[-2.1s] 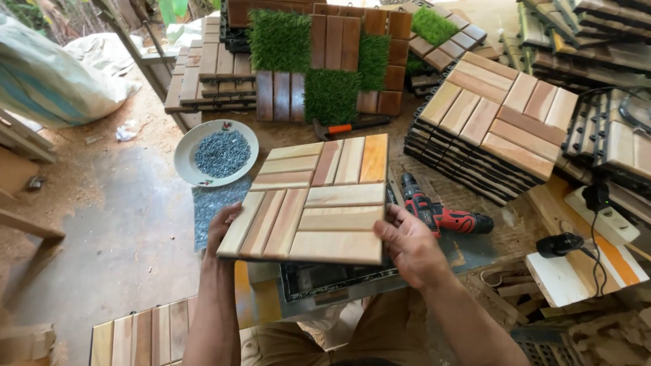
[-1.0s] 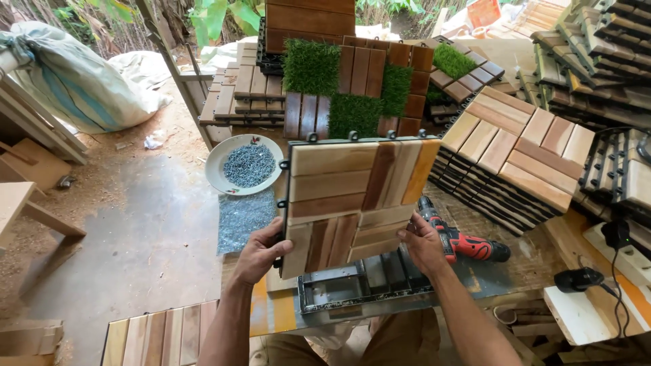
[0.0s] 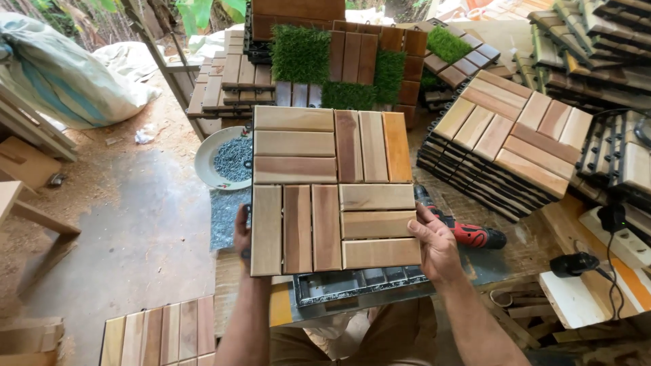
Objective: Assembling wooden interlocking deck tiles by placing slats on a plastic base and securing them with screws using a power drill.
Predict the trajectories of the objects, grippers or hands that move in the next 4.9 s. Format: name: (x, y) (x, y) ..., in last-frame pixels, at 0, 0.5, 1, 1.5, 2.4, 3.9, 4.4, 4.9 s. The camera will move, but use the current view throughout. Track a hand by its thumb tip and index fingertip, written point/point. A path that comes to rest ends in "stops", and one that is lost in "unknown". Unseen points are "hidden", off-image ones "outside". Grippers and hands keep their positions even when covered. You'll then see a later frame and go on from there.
assembled wooden deck tile: (336, 187) (318, 198) (343, 208) (323, 193) (352, 168) (460, 159) (535, 135) (514, 116)
left hand: (270, 218)/(252, 197) (257, 212)/(245, 196) (259, 231)/(255, 221) (243, 212)/(245, 205) (266, 177)/(277, 171) (402, 171)/(382, 146) (476, 131)/(460, 105) (467, 113)/(459, 86)
right hand: (411, 224)/(411, 200) (379, 219)/(396, 198) (305, 229)/(320, 183) (385, 210)/(401, 189) (435, 178)/(421, 178) (540, 202)/(558, 185) (607, 178)/(637, 166) (567, 144)/(591, 139)

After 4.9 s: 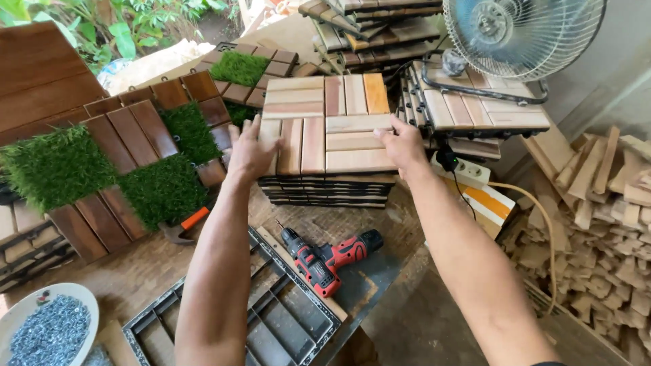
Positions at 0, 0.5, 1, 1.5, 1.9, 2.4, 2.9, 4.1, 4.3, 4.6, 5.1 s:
assembled wooden deck tile: (325, 120) (325, 118) (321, 126) (215, 231) stops
reddish wooden slat: outside outside outside outside outside outside outside outside outside (213, 364) outside
left hand: (280, 142)/(259, 118) (277, 126)/(262, 128) (286, 179)/(271, 159) outside outside outside outside outside outside outside outside
right hand: (375, 131)/(392, 115) (387, 129)/(391, 119) (392, 133)/(393, 129) (384, 165)/(383, 172) (242, 329)/(228, 319) outside outside outside outside (233, 365)/(222, 341) outside/(215, 352)

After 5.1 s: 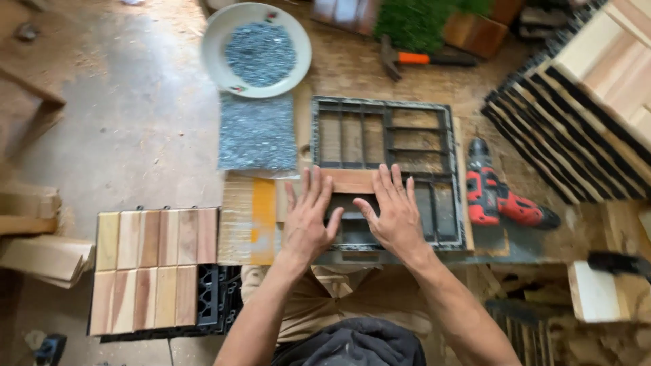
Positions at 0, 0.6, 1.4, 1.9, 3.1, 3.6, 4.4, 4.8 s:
brown wooden slat: (186, 296) (187, 294) (175, 327) (324, 216) (352, 207) (353, 213) (353, 206) (359, 206)
left hand: (344, 208)/(332, 175) (193, 315)/(163, 321) (139, 346)/(153, 340) (301, 227)/(284, 208) (333, 217)/(317, 193) (336, 226)/(319, 202) (338, 217)/(327, 196) (184, 294)/(162, 294)
right hand: (354, 203)/(373, 172) (190, 312)/(167, 306) (165, 317)/(144, 312) (340, 228)/(333, 213) (375, 217)/(387, 195) (377, 219)/(385, 200) (352, 223)/(374, 194) (204, 299)/(184, 289)

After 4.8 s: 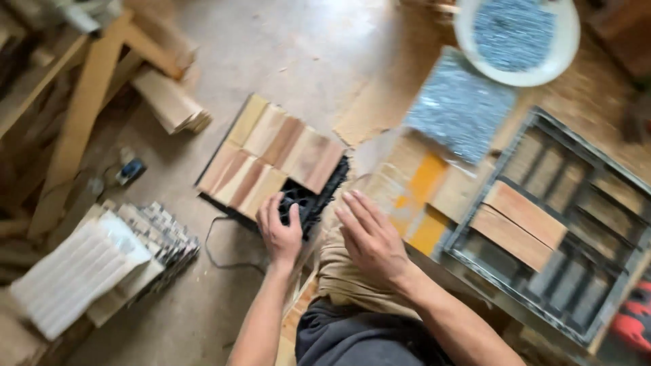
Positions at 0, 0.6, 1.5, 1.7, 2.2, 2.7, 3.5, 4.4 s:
pale yellow wooden slat: (261, 193) (268, 220) (482, 258) (484, 258) (487, 256) (484, 258) (499, 263) (499, 263)
pinkish-brown wooden slat: (323, 167) (323, 167) (323, 167) (323, 167) (323, 167) (323, 167) (324, 160) (317, 194)
left hand: (295, 205)/(281, 193) (258, 230)/(260, 232) (482, 268)/(484, 233) (486, 266)/(489, 235) (486, 274)/(490, 236) (489, 274)/(491, 237) (322, 224)/(299, 200) (313, 220)/(287, 213)
right hand: (339, 227)/(334, 209) (277, 213)/(252, 198) (513, 286)/(526, 271) (506, 287)/(532, 270) (479, 302)/(528, 267) (520, 277)/(531, 273) (302, 185)/(313, 159) (323, 186)/(335, 167)

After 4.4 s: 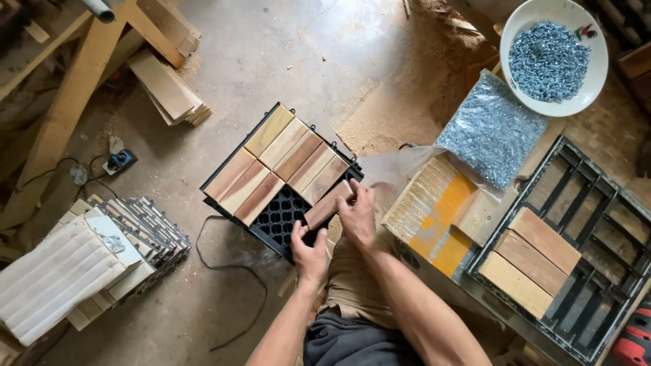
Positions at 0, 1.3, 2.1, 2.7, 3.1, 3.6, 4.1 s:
pinkish-brown wooden slat: (329, 204) (564, 295) (569, 295) (572, 293) (569, 292) (582, 295) (579, 307)
left hand: (326, 232)/(297, 222) (581, 295)/(597, 269) (576, 303)/(620, 258) (577, 296)/(596, 260) (575, 293)/(590, 260) (564, 318)/(585, 279) (361, 242)/(352, 224)
right hand: (340, 199)/(353, 180) (563, 326)/(593, 318) (557, 320)/(576, 314) (559, 322)/(594, 315) (557, 320)/(589, 312) (552, 318)/(598, 308) (402, 282)/(431, 245)

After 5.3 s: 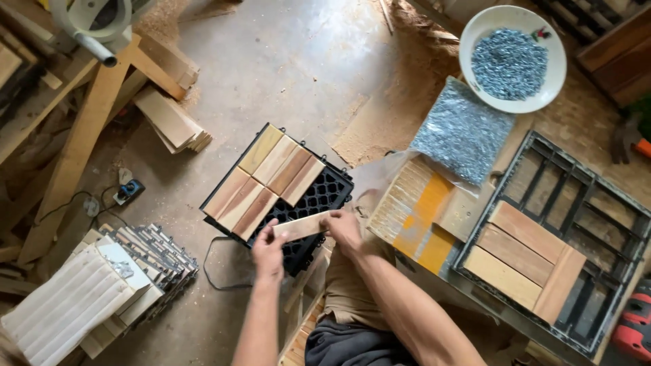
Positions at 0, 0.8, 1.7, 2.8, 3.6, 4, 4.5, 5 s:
light tan wooden slat: (302, 227) (569, 318) (593, 302) (571, 301) (575, 306) (578, 304) stops
left hand: (291, 234)/(277, 219) (556, 309)/(610, 292) (573, 281)/(600, 273) (582, 266)/(579, 256) (542, 349)/(573, 309) (495, 322)/(508, 280) (306, 226)/(294, 215) (311, 225)/(278, 211)
right hand: (320, 222)/(325, 213) (536, 349)/(548, 322) (554, 321)/(592, 314) (558, 332)/(579, 311) (603, 213)/(639, 205) (553, 250)/(592, 230) (312, 248)/(325, 203) (302, 192)/(315, 173)

